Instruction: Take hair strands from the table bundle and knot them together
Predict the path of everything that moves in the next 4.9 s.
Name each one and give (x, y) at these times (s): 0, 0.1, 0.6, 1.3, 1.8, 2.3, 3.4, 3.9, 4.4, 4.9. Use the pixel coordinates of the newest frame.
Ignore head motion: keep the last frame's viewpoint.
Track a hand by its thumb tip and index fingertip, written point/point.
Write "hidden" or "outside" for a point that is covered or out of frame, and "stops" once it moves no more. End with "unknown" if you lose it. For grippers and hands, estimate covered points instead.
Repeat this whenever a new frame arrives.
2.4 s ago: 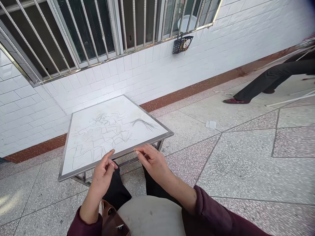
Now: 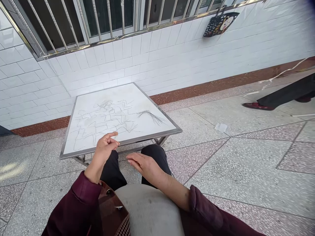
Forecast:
thin dark hair strand: (123, 151) (122, 151) (127, 150) (128, 154) (126, 156) (128, 154) (127, 156) (133, 153) stops
left hand: (119, 143)/(118, 134) (119, 142)/(118, 133) (109, 139)/(109, 134) (127, 143)/(126, 142) (129, 149)/(129, 145) (130, 149)/(130, 146) (126, 147)/(125, 142) (134, 151)/(128, 138) (136, 151)/(130, 138) (136, 152)/(130, 139)
right hand: (130, 160)/(126, 159) (130, 159)/(127, 161) (135, 151)/(133, 153) (130, 157)/(127, 158) (129, 159)/(127, 163) (132, 159)/(130, 161) (131, 160)/(129, 156) (136, 148)/(134, 150) stops

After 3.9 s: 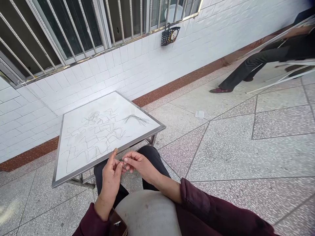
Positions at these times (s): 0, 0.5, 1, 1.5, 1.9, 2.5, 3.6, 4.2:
thin dark hair strand: (123, 163) (122, 162) (123, 164) (124, 163) (119, 156) (119, 157) (118, 160) (121, 158)
left hand: (123, 161)/(116, 148) (125, 161)/(118, 148) (125, 162)/(118, 149) (128, 163)/(123, 150) (109, 155)/(105, 147) (110, 154)/(108, 148) (108, 155)/(106, 146) (106, 152)/(100, 143)

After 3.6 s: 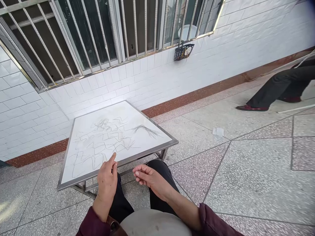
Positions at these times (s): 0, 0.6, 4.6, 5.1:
left hand: (116, 164)/(115, 154) (114, 160)/(108, 150) unknown
right hand: (135, 171)/(134, 172) (136, 166)/(136, 167) (146, 129)/(146, 131) (148, 131)/(148, 132)

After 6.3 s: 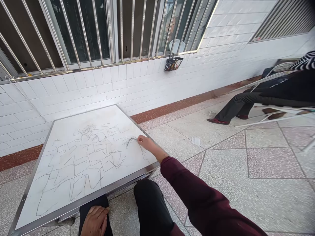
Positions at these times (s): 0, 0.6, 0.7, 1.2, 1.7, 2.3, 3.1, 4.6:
thin dark hair strand: (138, 141) (138, 140) (138, 140) (140, 136) (149, 155) (144, 213) (138, 223) (127, 217)
right hand: (139, 142)/(138, 142) (138, 141)/(139, 141) (138, 140)/(139, 140) (140, 134)/(140, 133) (153, 155)/(150, 155) (153, 216)/(150, 211) (148, 233)/(141, 235) (141, 212)/(135, 214)

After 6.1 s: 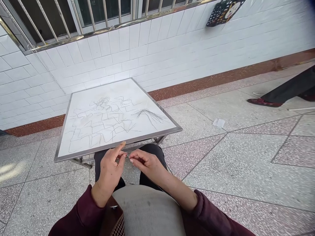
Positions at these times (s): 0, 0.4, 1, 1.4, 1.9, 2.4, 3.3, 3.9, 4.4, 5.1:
thin dark hair strand: (128, 156) (125, 156) (123, 158) (120, 161) (118, 163) (120, 164) (121, 171) (123, 170) (122, 169) (122, 163)
left hand: (124, 155)/(125, 142) (122, 153)/(122, 142) (120, 154)/(121, 145) (115, 152)/(115, 144) (112, 153)/(112, 144) (113, 154)/(114, 145) (118, 158)/(120, 151) (118, 160)/(122, 151) (118, 158)/(120, 151) (118, 154)/(117, 147)
right hand: (131, 159)/(130, 161) (129, 159)/(129, 161) (127, 162)/(125, 165) (125, 166)/(126, 169) (125, 177)/(126, 176) (127, 173)/(125, 175) (128, 177)/(128, 184) (128, 178)/(129, 182) (126, 178)/(127, 178) (125, 168)/(125, 165)

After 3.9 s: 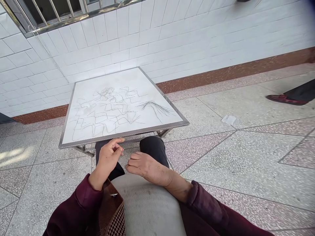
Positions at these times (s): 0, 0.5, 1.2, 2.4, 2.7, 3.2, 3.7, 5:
thin dark hair strand: (125, 159) (124, 158) (125, 152) (123, 152) (123, 151) (124, 149) (118, 149) (107, 130)
left hand: (121, 149)/(124, 141) (120, 148)/(123, 141) (121, 144)/(120, 137) (123, 144)/(122, 139) (120, 143)/(120, 138) (118, 142)/(118, 138) (111, 141)/(112, 136) (115, 156)/(119, 154)
right hand: (129, 166)/(130, 171) (128, 167)/(128, 167) (127, 158)/(127, 155) (131, 150)/(126, 154) (131, 151)/(128, 153) (130, 150)/(129, 149) (127, 151)/(125, 151) (111, 125)/(112, 129)

